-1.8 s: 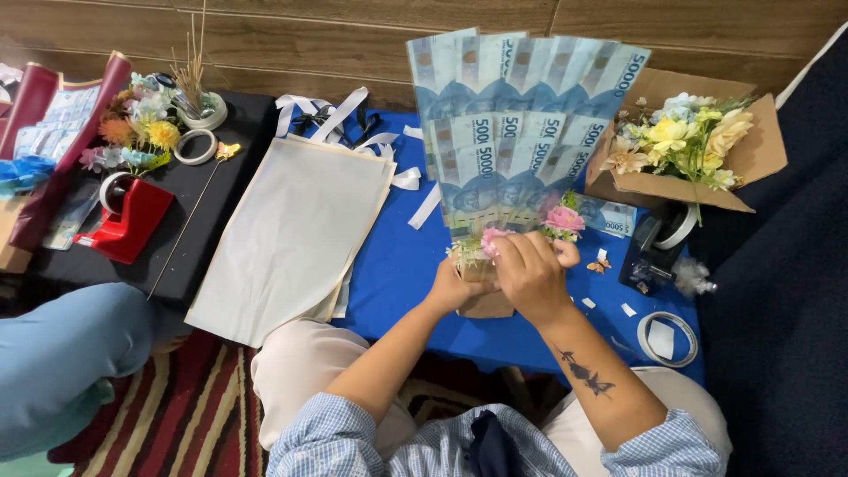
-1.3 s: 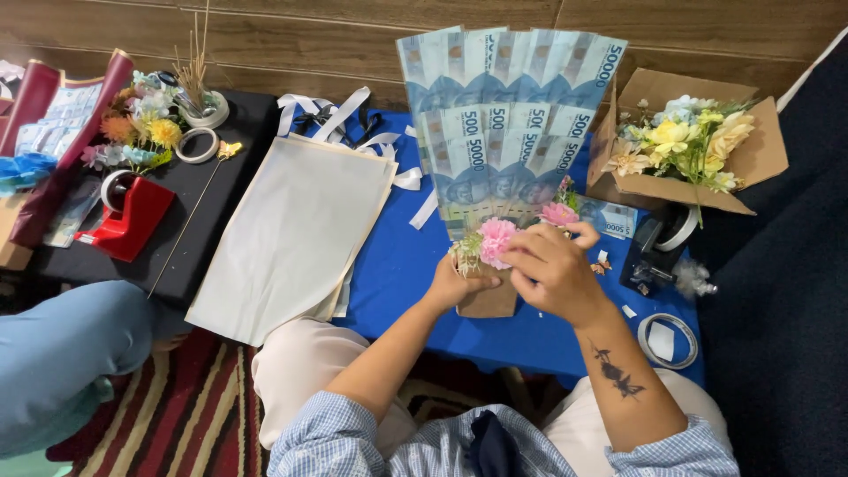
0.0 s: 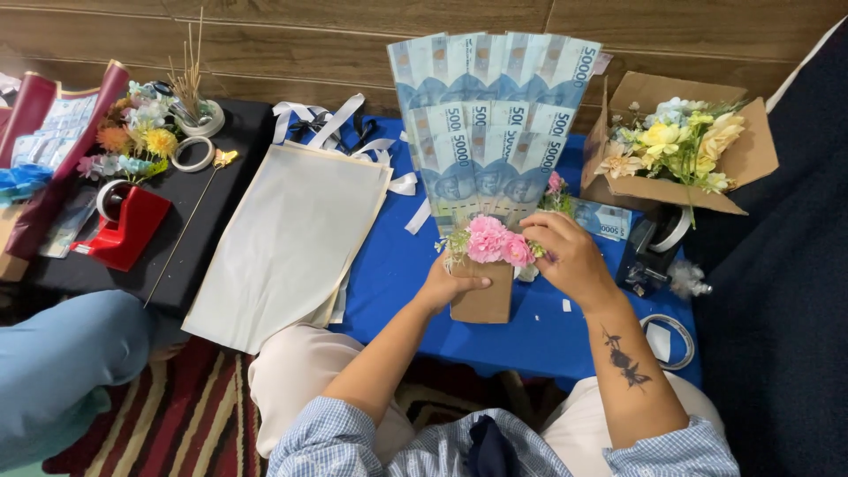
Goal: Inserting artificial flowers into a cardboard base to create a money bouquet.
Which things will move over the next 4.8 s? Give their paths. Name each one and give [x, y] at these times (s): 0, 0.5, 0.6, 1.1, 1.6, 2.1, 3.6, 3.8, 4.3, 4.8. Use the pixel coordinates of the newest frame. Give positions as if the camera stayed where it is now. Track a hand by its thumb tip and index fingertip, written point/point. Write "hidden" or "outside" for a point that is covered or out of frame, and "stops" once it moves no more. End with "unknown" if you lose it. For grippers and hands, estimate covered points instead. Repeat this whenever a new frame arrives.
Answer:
money bouquet with cardboard base: [488, 166] [480, 164] [485, 165] [484, 165] [490, 166] [483, 163] [414, 140] [415, 138] [419, 140] [422, 140]
white artificial rose: hidden hidden hidden hidden hidden hidden [545, 214] [545, 214] [533, 218] [560, 202]
left hand: [490, 288]/[473, 249] [489, 284]/[473, 253] [490, 285]/[474, 252] [492, 286]/[475, 247] [493, 287]/[476, 252] [490, 285]/[474, 252] [461, 248]/[433, 231] stops
right hand: [529, 248]/[516, 233] [523, 250]/[526, 209] [526, 246]/[531, 226] [528, 249]/[528, 227] [531, 252]/[524, 238] [532, 241]/[540, 206] [575, 228]/[564, 205] [552, 244]/[542, 236] [540, 248]/[542, 237] [548, 232]/[548, 226]

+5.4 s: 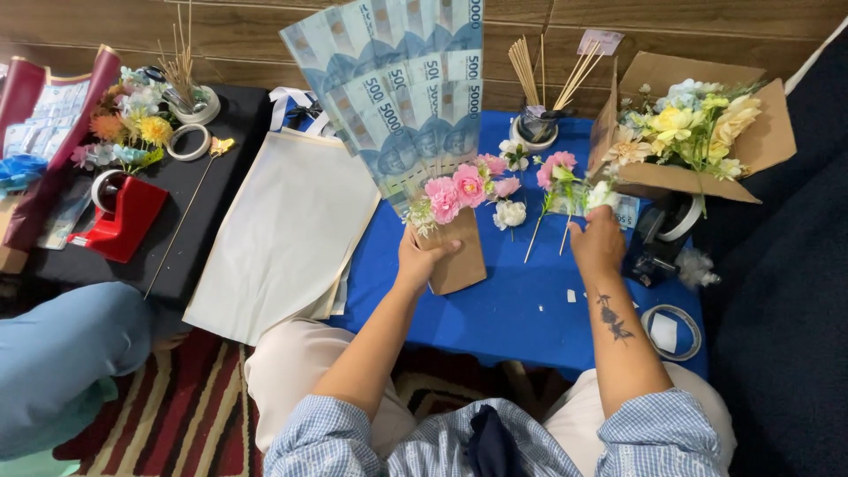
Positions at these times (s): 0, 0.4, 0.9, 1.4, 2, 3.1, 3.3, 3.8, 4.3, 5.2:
money bouquet with cardboard base: [419, 134] [425, 141] [454, 145] [454, 151] [460, 150] [477, 153] [486, 151] [493, 153] [497, 157] [488, 159]
white artificial rose: [600, 197] [560, 189] [565, 183] [609, 237] [566, 222] [554, 283] [555, 275] [546, 265] [536, 259] [513, 263]
left hand: [463, 245]/[436, 224] [466, 253]/[440, 226] [473, 270]/[452, 234] [479, 263]/[455, 244] [483, 267]/[462, 240] [485, 277]/[465, 246] [487, 277]/[468, 241] [489, 281]/[470, 242] [478, 277]/[469, 246] [481, 275]/[468, 245]
right hand: [573, 225]/[588, 221] [520, 200]/[523, 191] [543, 202]/[542, 192] [536, 220]/[535, 218] [514, 228]/[509, 229] [508, 240]/[508, 238] [519, 247]/[501, 236] [515, 255]/[507, 246] [519, 266]/[514, 255] [499, 263]/[501, 252]

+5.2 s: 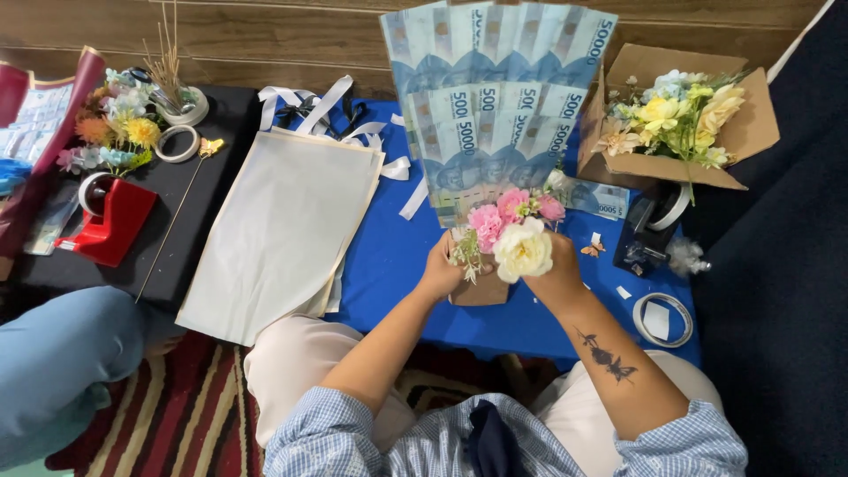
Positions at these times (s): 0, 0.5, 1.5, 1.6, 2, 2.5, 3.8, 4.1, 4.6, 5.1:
white artificial rose: [522, 249] [537, 230] [517, 236] [523, 226] [513, 234] [506, 230] [517, 235] [507, 234] [515, 241] [508, 242]
right hand: [506, 250]/[508, 238] [521, 231]/[524, 239] [517, 239]/[521, 245] [522, 233]/[522, 244] [513, 235]/[518, 250] [518, 242]/[524, 233] [510, 241]/[516, 230] [513, 234]/[505, 224] [523, 232]/[521, 250] [507, 240]/[510, 253]

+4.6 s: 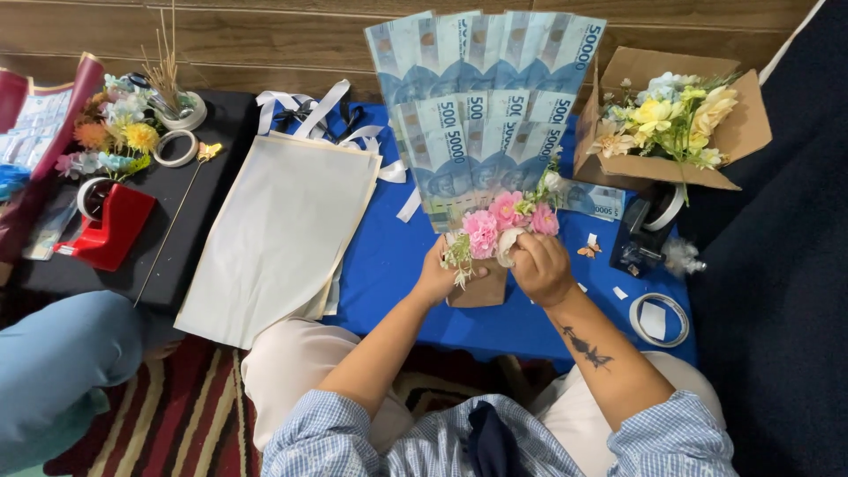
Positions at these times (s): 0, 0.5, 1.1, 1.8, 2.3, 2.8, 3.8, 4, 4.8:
money bouquet with cardboard base: [481, 151] [478, 149] [469, 146] [468, 145] [417, 133] [401, 132] [404, 132] [410, 135] [424, 134]
white artificial rose: [510, 245] [504, 246] [499, 237] [499, 236] [464, 204] [453, 200] [457, 198] [462, 205] [471, 205]
pink artificial flower sprig: hidden hidden [540, 161] [540, 161] [540, 161] [540, 161] [547, 146] [538, 145] [557, 163]
left hand: [488, 276]/[467, 238] [489, 273]/[464, 235] [485, 273]/[471, 245] [485, 272]/[468, 240] [461, 248]/[429, 218] [453, 241]/[421, 216] [456, 241]/[424, 216] [457, 249]/[427, 218] [461, 249]/[432, 219]
right hand: [518, 235]/[516, 254] [502, 244]/[506, 257] [510, 238]/[513, 232] [508, 241]/[524, 216] [602, 188]/[604, 177] [521, 233]/[519, 219] [552, 194]/[548, 180] [558, 150]/[552, 132] [578, 172]/[580, 174]

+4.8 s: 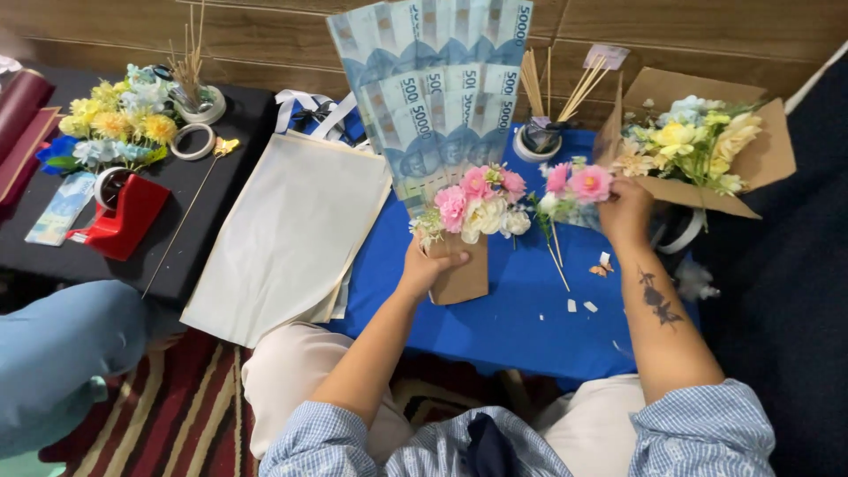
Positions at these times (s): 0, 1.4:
money bouquet with cardboard base: [443, 143] [507, 165]
white artificial rose: [485, 216] [515, 249]
left hand: [472, 260]/[445, 227] [494, 290]/[480, 261]
right hand: [594, 188]/[596, 190] [529, 238]/[536, 236]

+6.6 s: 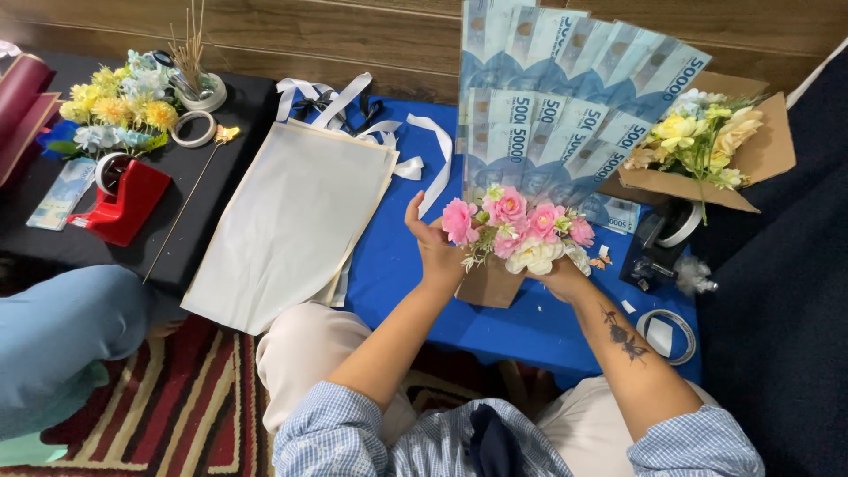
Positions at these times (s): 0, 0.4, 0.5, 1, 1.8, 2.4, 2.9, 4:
left hand: [482, 231]/[420, 194] [482, 225]/[470, 227] [480, 224]/[468, 230] [477, 229]/[470, 232] [485, 228]/[475, 224] [488, 235]/[473, 231] stops

